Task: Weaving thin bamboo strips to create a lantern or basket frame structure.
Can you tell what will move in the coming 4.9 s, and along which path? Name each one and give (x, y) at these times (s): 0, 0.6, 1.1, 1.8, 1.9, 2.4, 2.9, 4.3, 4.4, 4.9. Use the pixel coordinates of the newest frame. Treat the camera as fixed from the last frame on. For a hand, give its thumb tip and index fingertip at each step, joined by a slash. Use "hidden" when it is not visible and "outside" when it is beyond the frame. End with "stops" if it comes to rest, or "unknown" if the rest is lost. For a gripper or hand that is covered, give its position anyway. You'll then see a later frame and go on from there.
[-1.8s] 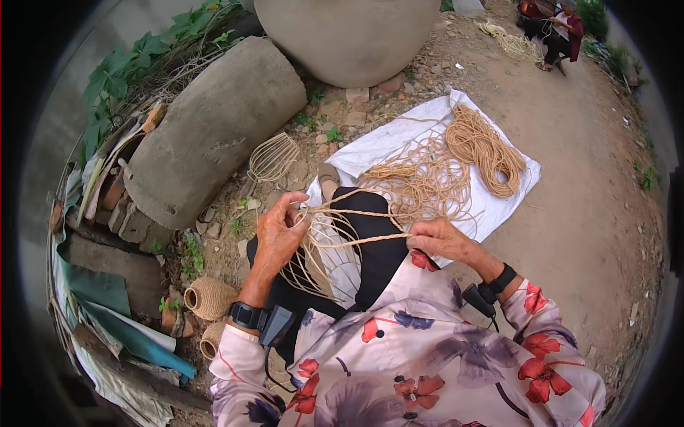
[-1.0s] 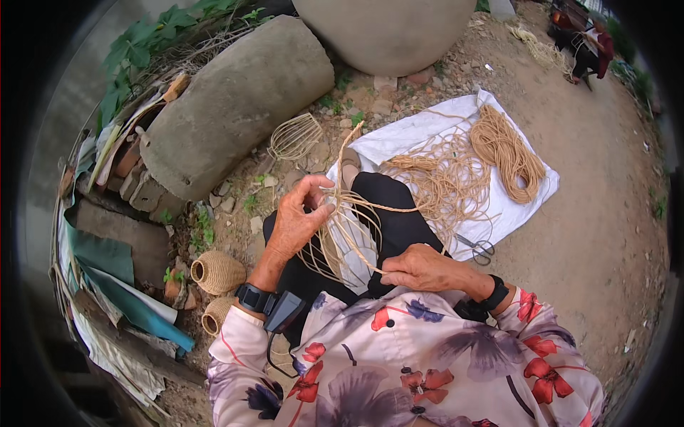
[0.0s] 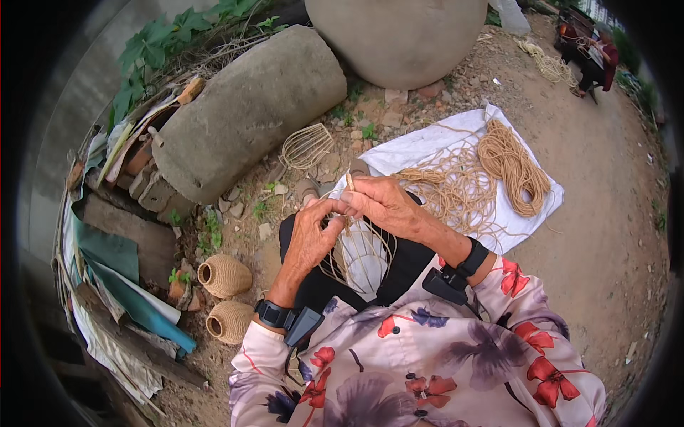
long tan twisted cord: (351, 186) (407, 150) (473, 195) (428, 166) (462, 182) (414, 231) (370, 234) (458, 184) (471, 176) (407, 210)
left hand: (338, 217)/(340, 210) (338, 223)/(339, 220) (341, 222)/(342, 220) (341, 225)/(341, 223) (343, 224)/(343, 221) (333, 221)/(340, 224) (344, 230)/(343, 228) (343, 227)/(341, 221) stops
right hand: (346, 199)/(350, 207) (472, 145)/(410, 113) (597, 191)/(595, 200) (501, 160)/(497, 170) (574, 178)/(569, 189) (463, 203)/(464, 191) (375, 247)/(382, 246) (550, 146)/(563, 164) (591, 159)/(592, 170) (422, 203)/(418, 181)

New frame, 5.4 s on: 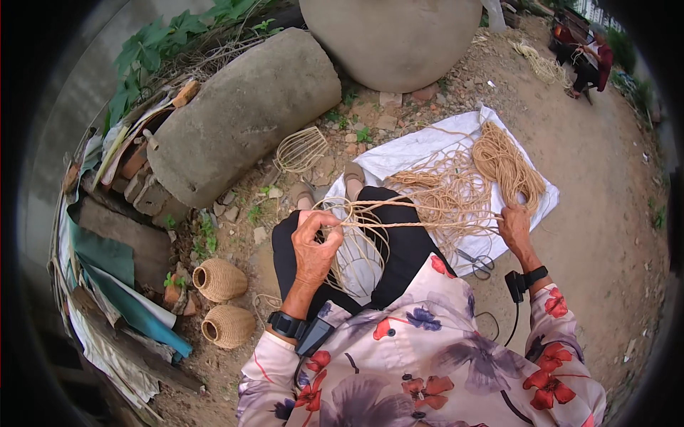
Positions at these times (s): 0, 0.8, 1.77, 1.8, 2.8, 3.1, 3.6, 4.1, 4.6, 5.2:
long tan twisted cord: (422, 224) (370, 223) (362, 240) (367, 238) (349, 230) (378, 203) (382, 207) (398, 258) (420, 261) (415, 264)
left hand: (337, 231)/(335, 224) (337, 231)/(335, 225) (342, 232)/(336, 227) (341, 231)/(335, 226) (345, 230)/(337, 227) (349, 226)/(341, 224) (343, 235)/(339, 224) (348, 239)/(339, 228) (340, 221)/(334, 215) (337, 208)/(327, 192)
right hand: (500, 220)/(503, 221) (389, 217)/(392, 214) (373, 252)/(373, 247) (378, 243)/(381, 239) (362, 242)/(361, 233) (356, 248)/(357, 242) (359, 236)/(366, 233) (441, 271)/(430, 284) (490, 202)/(487, 197) (544, 216)/(546, 217)

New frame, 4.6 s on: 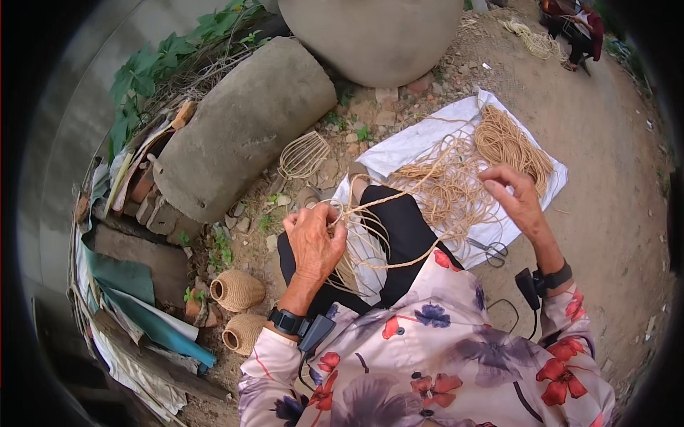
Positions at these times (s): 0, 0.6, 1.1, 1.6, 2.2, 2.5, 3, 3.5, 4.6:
long tan twisted cord: (422, 256) (425, 258) (400, 263) (404, 217) (402, 225) (433, 222) (393, 241) (454, 224) (376, 224)
left hand: (340, 224)/(333, 219) (334, 211)/(323, 197) (319, 207)/(307, 197) (393, 242)/(395, 232) (347, 227)/(341, 231) (348, 227)/(340, 232) (348, 229)/(340, 233) (320, 224)/(318, 231) (331, 220)/(324, 217)
right hand: (488, 189)/(485, 184) (551, 196)/(554, 197) (430, 268)/(432, 268) (426, 232)/(419, 213) (439, 236)/(434, 250) (520, 233)/(522, 239) (365, 203)/(368, 193) (584, 248)/(587, 252) (389, 234)/(389, 229)

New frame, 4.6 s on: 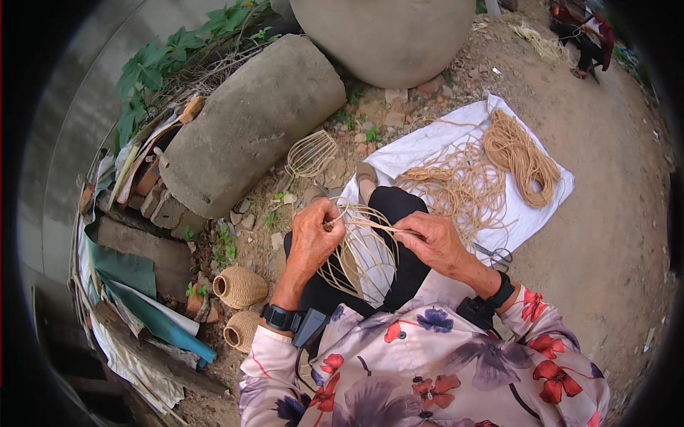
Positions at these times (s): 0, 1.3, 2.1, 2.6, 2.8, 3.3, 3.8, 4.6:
long tan twisted cord: (385, 227) (391, 203) (388, 248) (421, 253) (388, 264) (433, 217) (336, 207) (449, 212)
left hand: (339, 221)/(333, 218) (346, 213)/(341, 214) (345, 227)/(340, 217) (341, 220)/(340, 206) (341, 216)/(343, 199) (330, 207)/(317, 188) (327, 217)/(318, 188) (353, 235)/(344, 226)
right hand: (397, 238)/(397, 233) (356, 239)/(351, 228) (424, 258)/(424, 271) (500, 222)/(500, 222) (408, 271)/(414, 262) (560, 265)/(563, 269) (346, 205)/(346, 195) (532, 223)/(536, 228)

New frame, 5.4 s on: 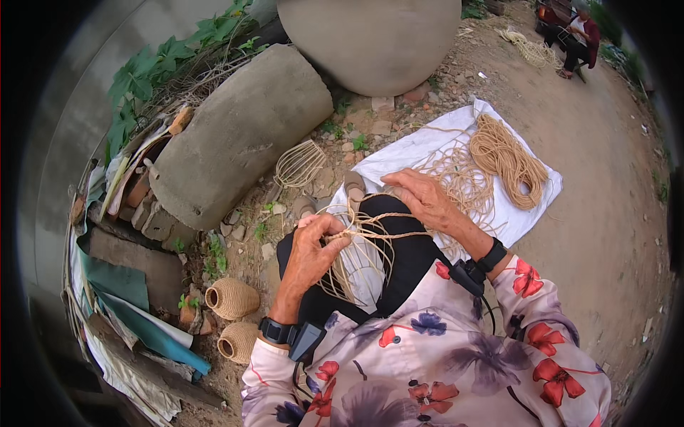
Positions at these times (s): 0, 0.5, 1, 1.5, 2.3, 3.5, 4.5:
long tan twisted cord: (395, 216) (434, 200) (425, 247) (403, 244) (367, 188) (361, 201) (362, 200)
left hand: (347, 241)/(339, 236) (327, 241)/(318, 235) (325, 225)/(323, 231) (336, 232)/(324, 231) (332, 228)/(324, 226) (353, 212)/(348, 225) (357, 207)/(356, 219)
right hand: (394, 196)/(392, 192) (549, 197)/(546, 207) (487, 214)/(485, 210) (432, 245)/(435, 256) (352, 209)/(344, 209) (352, 248)/(353, 237) (358, 243)/(360, 235)

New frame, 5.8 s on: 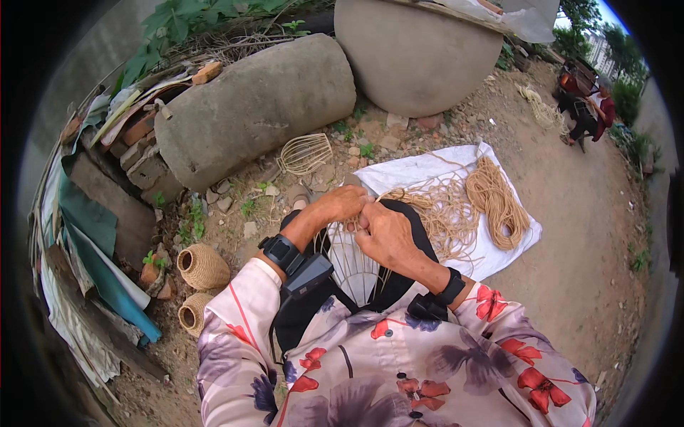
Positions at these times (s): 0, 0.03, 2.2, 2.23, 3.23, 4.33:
long tan twisted cord: (382, 196) (382, 197) (398, 229) (399, 230) (381, 250) (396, 238)
left hand: (367, 199)/(365, 205) (367, 198)/(364, 204) (347, 203)/(342, 184) (348, 202)/(342, 183) (346, 198)/(340, 178) (343, 220)/(342, 213)
right hand: (363, 231)/(367, 223) (363, 230)/(367, 222) (384, 258)/(391, 243) (383, 257)/(391, 245) (358, 204)/(358, 198) (483, 252)/(486, 245)

